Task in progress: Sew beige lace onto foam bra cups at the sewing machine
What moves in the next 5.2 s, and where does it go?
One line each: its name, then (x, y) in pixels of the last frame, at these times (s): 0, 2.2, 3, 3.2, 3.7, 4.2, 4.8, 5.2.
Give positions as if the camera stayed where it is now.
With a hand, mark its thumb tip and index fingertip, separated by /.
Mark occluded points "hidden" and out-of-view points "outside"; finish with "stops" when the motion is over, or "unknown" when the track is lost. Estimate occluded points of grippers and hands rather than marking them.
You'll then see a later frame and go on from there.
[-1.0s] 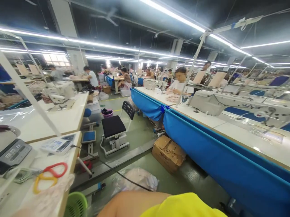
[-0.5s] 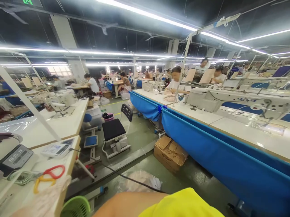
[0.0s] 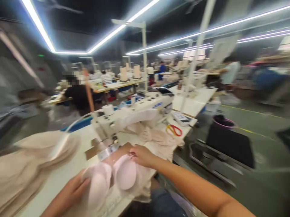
beige lace bra: (116, 174) (141, 146) (137, 146) (138, 145) (146, 137) stops
foam bra cup with beige lace: hidden hidden (129, 203) (114, 208) outside outside outside outside
black thread snips: hidden (140, 174) (151, 147) hidden hidden hidden (79, 196) (134, 147)
left hand: (91, 182)/(90, 180) (129, 153)/(129, 151) outside unknown
right hand: (133, 159)/(132, 159) (142, 168)/(137, 170) (148, 147)/(143, 146) (142, 152)/(135, 153) (116, 173)/(105, 177) unknown

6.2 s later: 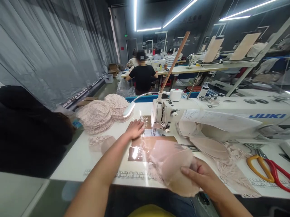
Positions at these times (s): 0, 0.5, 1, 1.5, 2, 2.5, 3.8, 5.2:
foam bra cup with beige lace: (174, 168) (158, 177) (139, 187) (150, 190) (149, 182) (146, 169) (146, 161) (145, 137)
left hand: (145, 128)/(144, 122) outside/(154, 176) (129, 189)/(136, 189) (144, 198)/(149, 192) (144, 177)/(143, 190) (151, 183)/(151, 168) (144, 156)/(144, 161) (158, 146)/(155, 148)

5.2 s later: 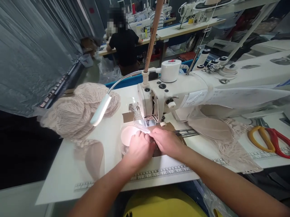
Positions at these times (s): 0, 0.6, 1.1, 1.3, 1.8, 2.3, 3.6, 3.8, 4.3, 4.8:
foam bra cup with beige lace: (135, 137) (135, 134) (134, 130) (134, 129) (130, 130) (93, 162) stops
foam bra cup with beige lace: (91, 157) (91, 157) (91, 157) (91, 157) (91, 157) (84, 165) hidden hidden (151, 194) (148, 177)
left hand: (152, 141)/(150, 144) (147, 132)/(151, 129) (146, 130)/(149, 126) (145, 128)/(148, 127) (142, 131)/(142, 123) (79, 159)/(80, 161) unknown
right hand: (156, 138)/(151, 139) (157, 133)/(150, 131) (157, 134)/(151, 133) (158, 133)/(150, 132) (154, 133)/(148, 130) (152, 136)/(147, 133) unknown

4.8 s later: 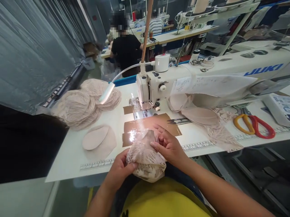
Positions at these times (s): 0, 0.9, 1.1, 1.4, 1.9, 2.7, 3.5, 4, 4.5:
foam bra cup with beige lace: (146, 157) (139, 156) (140, 161) (145, 158) (147, 163) (148, 162) (148, 160) (113, 126) (135, 124)
left hand: (137, 164)/(140, 150) (123, 152)/(132, 148) (123, 153)/(135, 149) (130, 152)/(131, 140) (142, 159)/(141, 160) (141, 152)/(141, 155) (143, 150)/(142, 155) (107, 119)/(107, 122) (152, 128)/(149, 132)
right hand: (152, 143)/(149, 128) (148, 148)/(152, 150) (147, 147)/(153, 150) (146, 148)/(152, 148) (142, 148)/(147, 153) (143, 147)/(146, 151) (143, 145)/(146, 148) (164, 120)/(163, 122) (155, 127)/(152, 128)

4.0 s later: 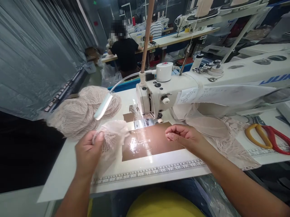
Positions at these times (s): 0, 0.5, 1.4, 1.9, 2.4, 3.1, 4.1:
foam bra cup with beige lace: (111, 140) (136, 134) (134, 128) (135, 128) (140, 154) (141, 151) (146, 153)
left hand: (105, 133)/(105, 136) (154, 140)/(151, 144) (146, 128)/(149, 125) (142, 128)/(144, 121) (134, 134)/(138, 127) (130, 135)/(126, 136) (146, 137)/(149, 129)
right hand: (168, 134)/(166, 136) (157, 138)/(154, 139) (156, 132)/(149, 129) (157, 133)/(149, 130) (154, 137)/(148, 138) (156, 137)/(151, 139) (157, 133)/(150, 131)

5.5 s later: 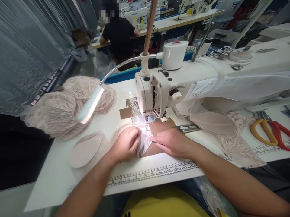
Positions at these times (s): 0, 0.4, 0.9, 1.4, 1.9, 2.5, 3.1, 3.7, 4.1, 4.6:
foam bra cup with beige lace: (132, 139) (131, 138) (130, 138) (131, 139) (132, 138) (129, 127) (126, 123) (137, 141) stops
left hand: (139, 138)/(141, 140) (146, 145)/(152, 140) (145, 144)/(151, 139) (141, 141)/(149, 132) (139, 140)/(147, 130) (138, 127)/(146, 120) (140, 126)/(147, 122) (139, 129)/(141, 127) (136, 134)/(139, 132) (144, 135)/(149, 131)
right hand: (158, 143)/(151, 143) (162, 147)/(155, 145) (161, 141)/(158, 143) (158, 141)/(154, 141) (159, 141)/(155, 142) (154, 131)/(149, 130) (154, 129)/(148, 127) (156, 128)/(152, 130) stops

